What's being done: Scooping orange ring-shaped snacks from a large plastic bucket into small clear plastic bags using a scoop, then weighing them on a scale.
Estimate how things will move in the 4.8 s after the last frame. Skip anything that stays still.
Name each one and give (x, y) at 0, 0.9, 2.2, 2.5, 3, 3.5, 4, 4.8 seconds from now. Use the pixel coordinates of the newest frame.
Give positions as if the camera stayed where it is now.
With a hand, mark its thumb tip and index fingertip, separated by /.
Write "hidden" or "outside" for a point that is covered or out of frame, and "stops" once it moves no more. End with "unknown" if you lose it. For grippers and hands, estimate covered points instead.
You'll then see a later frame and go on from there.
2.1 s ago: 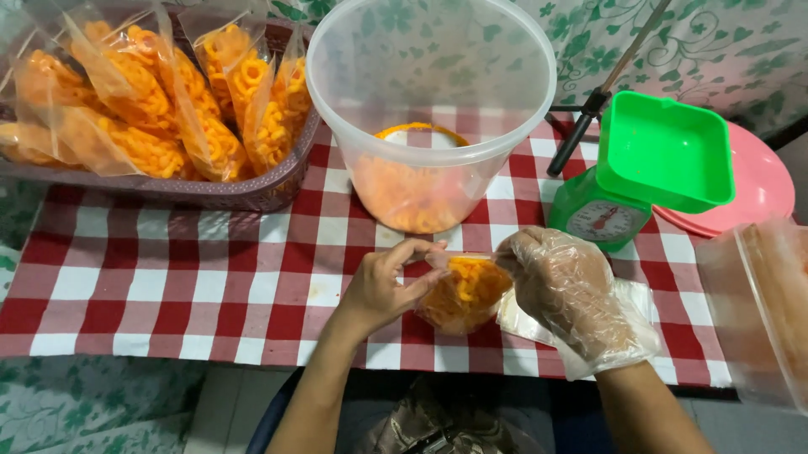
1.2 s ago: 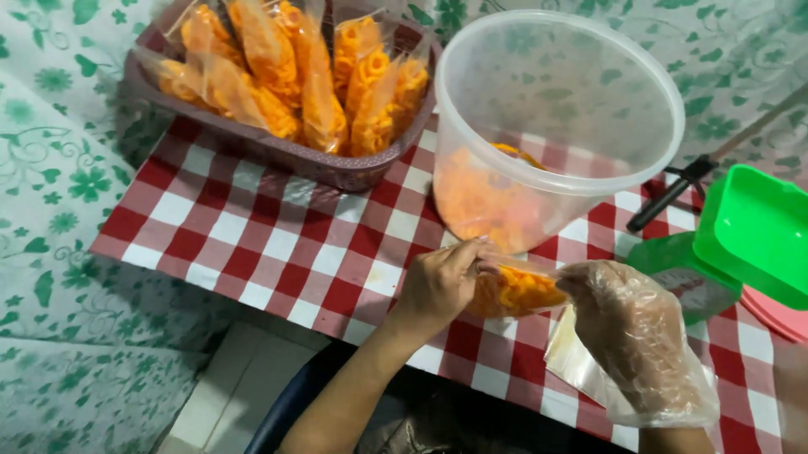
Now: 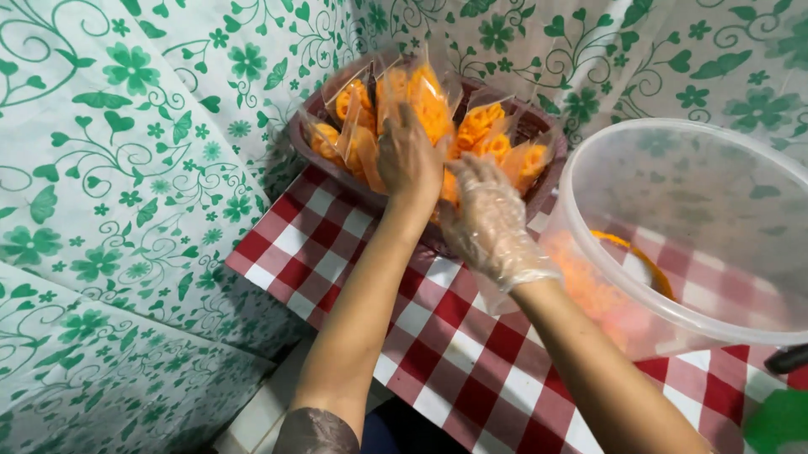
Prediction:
clear bag packed with orange snack rings: (427, 107) (421, 156) stops
clear zip bag: hidden hidden outside outside (664, 435) (645, 425) (627, 422) (596, 447)
left hand: (448, 135)/(402, 106) (662, 365)/(670, 330) outside outside outside outside outside outside
right hand: (442, 205)/(448, 166) (698, 437)/(672, 377) outside outside outside outside outside outside

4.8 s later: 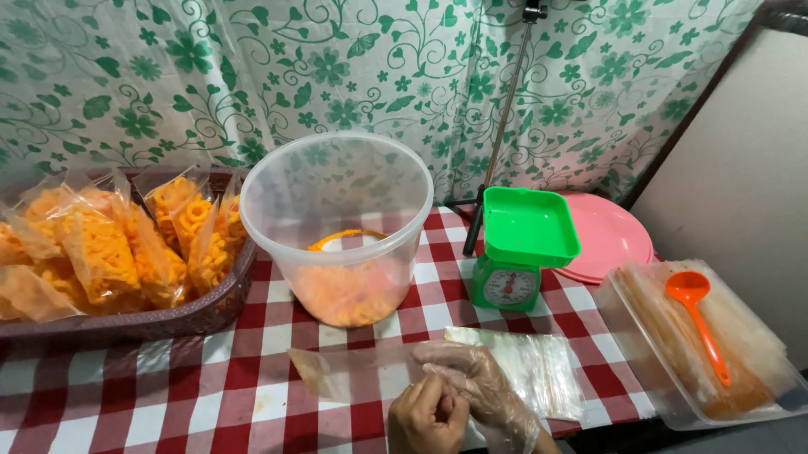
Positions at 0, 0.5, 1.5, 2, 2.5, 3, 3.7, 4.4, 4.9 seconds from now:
clear zip bag: (360, 375) (379, 359) (410, 350) (408, 359) (410, 357) (408, 360) (405, 356) (408, 364) (389, 356)
left hand: (444, 396)/(435, 414) (446, 386)/(425, 362) (357, 337)/(341, 316) (350, 339)/(346, 330) (353, 335)/(347, 326) (350, 336)/(350, 332) (355, 341)/(350, 350) (348, 357)/(341, 366) (369, 377)/(318, 346)
right hand: (444, 380)/(416, 357) (431, 368)/(432, 355) (432, 384)/(441, 338) (439, 393)/(443, 353) (441, 392)/(444, 351) (440, 392)/(441, 355) (441, 387)/(444, 344) (452, 402)/(455, 341) (430, 399)/(437, 333)

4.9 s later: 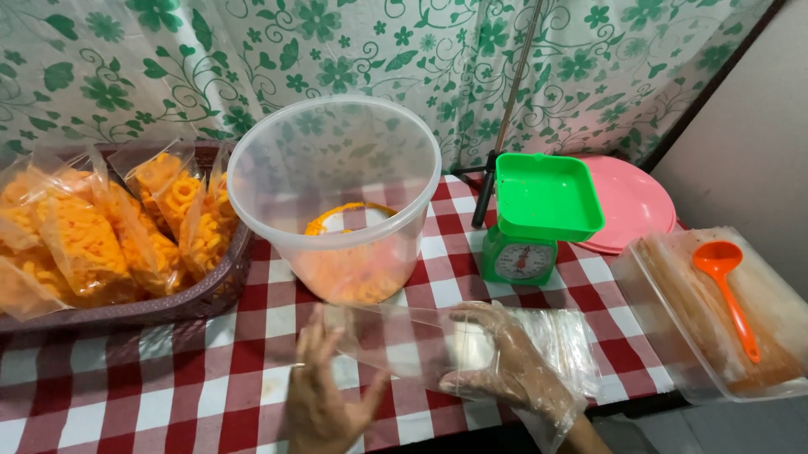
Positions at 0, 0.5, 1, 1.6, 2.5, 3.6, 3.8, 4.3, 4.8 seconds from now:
clear zip bag: (398, 340) (345, 331) (278, 290) (207, 275) (294, 380) (259, 276) (252, 265) (245, 262) (240, 265)
pink plastic scoop: hidden hidden hidden (345, 260) (352, 290) (366, 238) (368, 229) (368, 227) (353, 185)
large translucent plastic bucket: (340, 198) (340, 198) (340, 198) (340, 198) (406, 224) (385, 181) (376, 177) (358, 170) (346, 168)
left hand: (377, 365)/(322, 334) (400, 374)/(379, 317) (333, 300)/(242, 270) (279, 265)/(141, 282) (351, 355)/(257, 373) (288, 269)/(230, 266) (276, 260)/(222, 254) (274, 254)/(204, 253) (277, 251)/(201, 249)
right hand: (442, 386)/(448, 316) (384, 373)/(392, 304) (325, 214)/(314, 202) (334, 281)/(352, 239) (391, 280)/(408, 276) (309, 236)/(335, 228) (346, 208)/(335, 196) (379, 196)/(385, 192) (350, 158)/(363, 153)

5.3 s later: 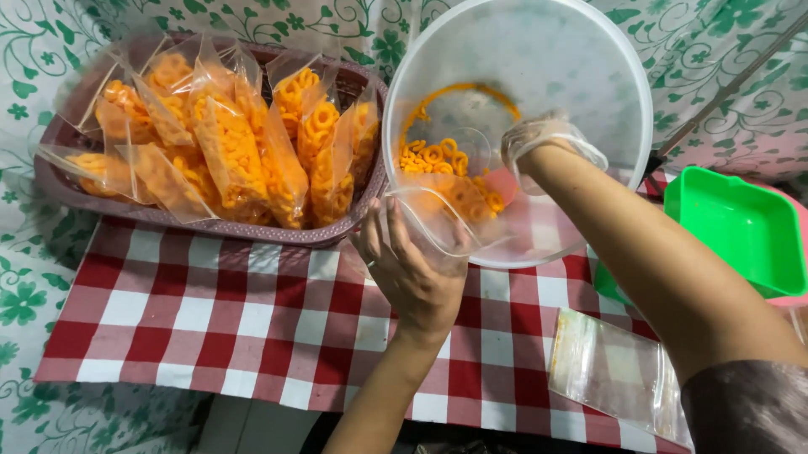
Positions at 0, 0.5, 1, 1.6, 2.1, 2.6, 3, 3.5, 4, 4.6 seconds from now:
clear zip bag: (429, 227) (419, 222) (434, 224) (412, 228) (405, 214) (412, 204) (409, 219) (394, 225) (404, 223) (405, 220)
pink plastic scoop: (500, 185) (453, 178) (456, 153) (501, 109) (513, 126) (478, 157) (409, 174) (472, 124) (489, 198) (445, 184)
left hand: (455, 219)/(390, 202) (456, 217)/(388, 199) (507, 239)/(384, 178) (482, 232)/(382, 165) (489, 219)/(391, 131) (480, 213)/(397, 125) (494, 223)/(357, 154) (457, 231)/(336, 194) (467, 238)/(351, 194) (467, 241)/(352, 195)
right hand: (508, 146)/(514, 139) (465, 154)/(464, 155) (497, 146)/(498, 153) (562, 103)/(550, 116) (573, 116)/(564, 123) (522, 127)/(550, 165) (482, 119)/(528, 140) (536, 88)/(567, 119) (525, 188)/(507, 157) (475, 182)/(487, 172)

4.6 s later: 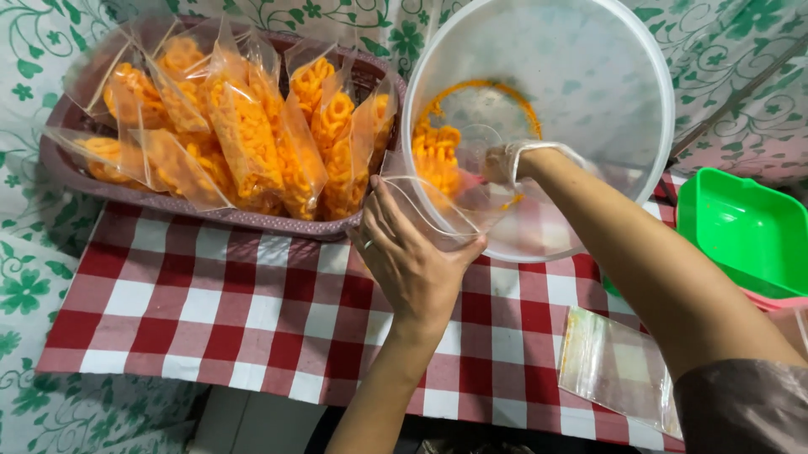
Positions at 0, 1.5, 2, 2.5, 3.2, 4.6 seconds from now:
pink plastic scoop: (457, 180) (519, 102) (510, 131) (481, 119) (488, 195) (470, 149)
large translucent plastic bucket: (528, 131) (547, 138) (547, 138) (547, 138) (525, 130) (527, 136)
left hand: (489, 237)/(379, 187) (508, 215)/(410, 136) (509, 202)/(408, 131) (426, 213)/(393, 175) (482, 233)/(373, 192) (475, 223)/(371, 179)
right hand: (488, 178)/(499, 169) (609, 93)/(596, 113) (589, 109)/(558, 113) (563, 140)/(587, 151) (508, 168)/(499, 157) (528, 149)/(516, 144)

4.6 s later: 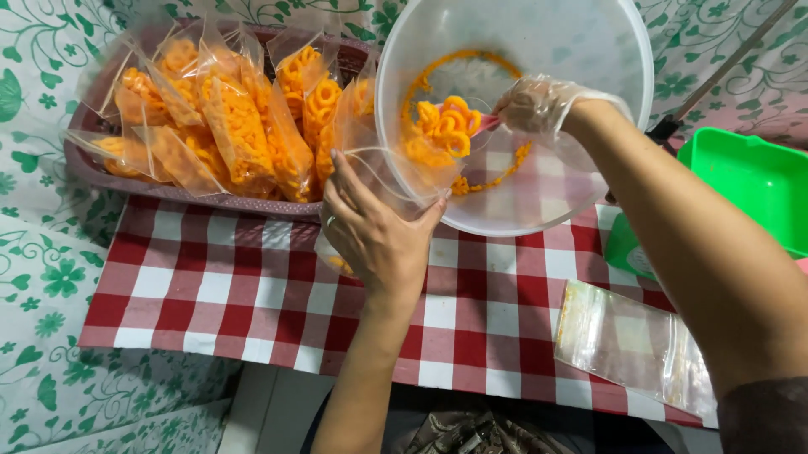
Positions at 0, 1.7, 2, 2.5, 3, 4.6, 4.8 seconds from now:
clear zip bag: (389, 192) (390, 198) (388, 198) (388, 193) (391, 192) (394, 209) (393, 210)
pink plastic scoop: (457, 127) (479, 135) (467, 152) (457, 169) (436, 137) (456, 120) (442, 137)
left hand: (445, 198)/(330, 159) (447, 197)/(333, 163) (448, 205)/(332, 169) (453, 208)/(334, 168) (450, 209)/(333, 169) (467, 207)/(355, 142) (465, 200)/(359, 146)
right hand: (515, 123)/(504, 119) (513, 93)/(535, 127) (508, 138)/(515, 126) (486, 167)/(480, 158) (474, 145)/(474, 151) (525, 99)/(496, 95) (511, 103)/(477, 113)

